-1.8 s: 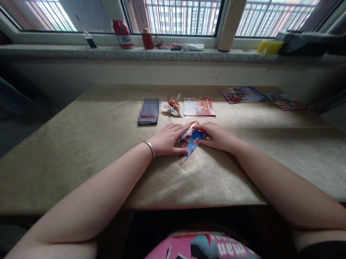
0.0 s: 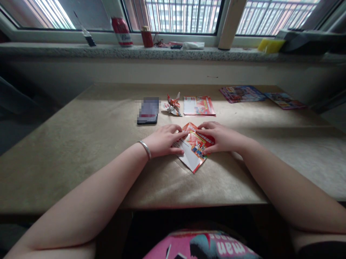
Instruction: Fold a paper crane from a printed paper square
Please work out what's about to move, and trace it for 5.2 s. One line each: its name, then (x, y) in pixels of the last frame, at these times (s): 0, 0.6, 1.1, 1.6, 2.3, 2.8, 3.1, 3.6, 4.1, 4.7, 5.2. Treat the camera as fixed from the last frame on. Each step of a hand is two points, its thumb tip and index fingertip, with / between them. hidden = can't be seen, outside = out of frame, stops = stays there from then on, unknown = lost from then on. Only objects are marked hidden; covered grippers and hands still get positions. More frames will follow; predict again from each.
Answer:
folded red and blue printed paper square: (193, 145) (191, 143) (194, 141) (192, 136) (193, 132) stops
left hand: (184, 153)/(189, 135) (184, 147)/(188, 126) (189, 153)/(190, 131) (187, 145)/(184, 127) (190, 145)/(193, 134) (191, 147)/(193, 132) (191, 147)/(193, 133) (192, 149)/(193, 132) (195, 155)/(192, 133) (194, 155)/(195, 134) (195, 154)/(196, 133)
right hand: (203, 153)/(194, 132) (194, 146)/(193, 127) (203, 156)/(195, 143) (203, 140)/(200, 141) (205, 138)/(203, 138) (201, 132)/(207, 127) (202, 130)/(207, 126) (200, 132)/(205, 128) (202, 127)/(207, 127) (203, 130)/(205, 128) (202, 126)/(205, 122)

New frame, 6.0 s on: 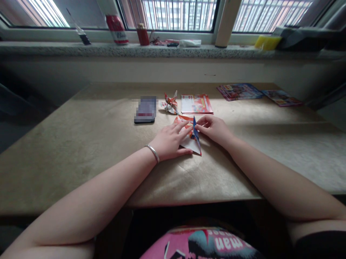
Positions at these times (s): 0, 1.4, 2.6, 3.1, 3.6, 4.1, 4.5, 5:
folded red and blue printed paper square: (192, 135) (190, 135) (190, 131) (189, 130) (187, 127) stops
left hand: (193, 153)/(193, 127) (191, 150)/(189, 115) (188, 141)/(193, 112) (186, 136)/(191, 109) (185, 133)/(187, 106) (189, 132)/(188, 118) (189, 130)/(187, 118) (191, 133)/(186, 122)
right hand: (195, 127)/(197, 126) (195, 129)/(191, 128) (195, 128)/(196, 130) (194, 127)/(191, 126) (198, 127)/(191, 121) (194, 129)/(189, 122) (193, 129)/(189, 123) (193, 130)/(190, 125)

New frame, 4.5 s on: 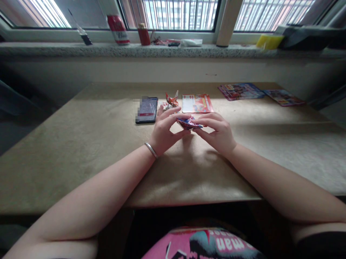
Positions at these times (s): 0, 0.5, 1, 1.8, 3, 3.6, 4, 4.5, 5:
left hand: (190, 130)/(188, 117) (192, 132)/(188, 122) (192, 132)/(187, 131) (190, 129)/(190, 123) (190, 129)/(186, 130) (189, 130)/(186, 132) (190, 130)/(187, 133) (190, 130)/(184, 134) (187, 128)/(183, 132)
right hand: (194, 129)/(191, 123) (194, 130)/(191, 125) (194, 134)/(191, 130) (196, 127)/(194, 125) (194, 130)/(193, 130) (192, 131)/(194, 131) (191, 131)/(192, 133) (195, 131)/(195, 132) (198, 129)/(197, 129)

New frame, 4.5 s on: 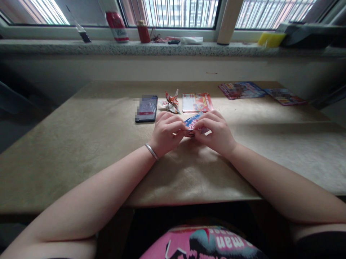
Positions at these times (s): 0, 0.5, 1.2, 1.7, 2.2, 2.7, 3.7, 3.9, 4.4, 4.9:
left hand: (190, 129)/(185, 133) (187, 128)/(183, 131) (186, 125)/(181, 128) (183, 124)/(179, 125) (185, 126)/(182, 129) (181, 124)/(182, 127) (185, 136)/(186, 134) (186, 142)/(191, 138) (191, 151)/(194, 140) (190, 146)/(192, 144)
right hand: (195, 130)/(196, 131) (199, 128)/(198, 128) (205, 126)/(201, 121) (200, 127)/(198, 120) (198, 128)/(197, 126) (200, 127)/(198, 121) (201, 134)/(201, 135) (203, 136)/(202, 137) (201, 138)/(202, 137) (201, 132)/(203, 127)

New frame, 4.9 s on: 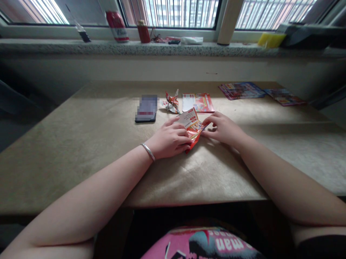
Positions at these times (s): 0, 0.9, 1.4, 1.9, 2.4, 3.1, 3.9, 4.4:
left hand: (190, 146)/(192, 144) (187, 147)/(195, 147) (186, 145)/(194, 145) (189, 144)/(194, 144) (189, 143)/(190, 144) (190, 147)/(194, 114) (188, 149)/(192, 134) (191, 149)/(192, 139)
right hand: (201, 133)/(203, 127) (198, 131)/(202, 127) (200, 125)/(202, 124) (199, 124)/(205, 123) (200, 121)/(207, 126) (197, 130)/(201, 129) stops

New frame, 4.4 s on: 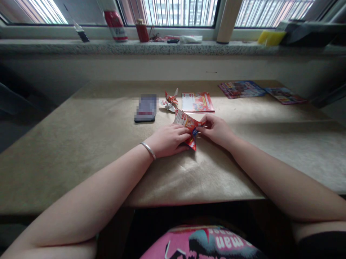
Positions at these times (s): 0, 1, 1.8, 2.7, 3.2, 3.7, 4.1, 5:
folded red and blue printed paper square: (190, 128) (190, 129) (188, 132) (188, 131) (187, 127) (186, 127) (187, 121) (195, 115)
left hand: (190, 148)/(192, 139) (189, 143)/(187, 135) (187, 141)/(192, 119) (189, 135)/(190, 128) (191, 131)/(188, 127) (192, 130)/(192, 126) (188, 125)/(186, 125) (186, 124)/(185, 124)
right hand: (196, 129)/(202, 127) (196, 129)/(201, 127) (194, 134)/(197, 130) (194, 132)/(192, 132) (192, 131)/(191, 127) (193, 128)/(191, 128) (192, 129)/(192, 126) (199, 126)/(197, 124)

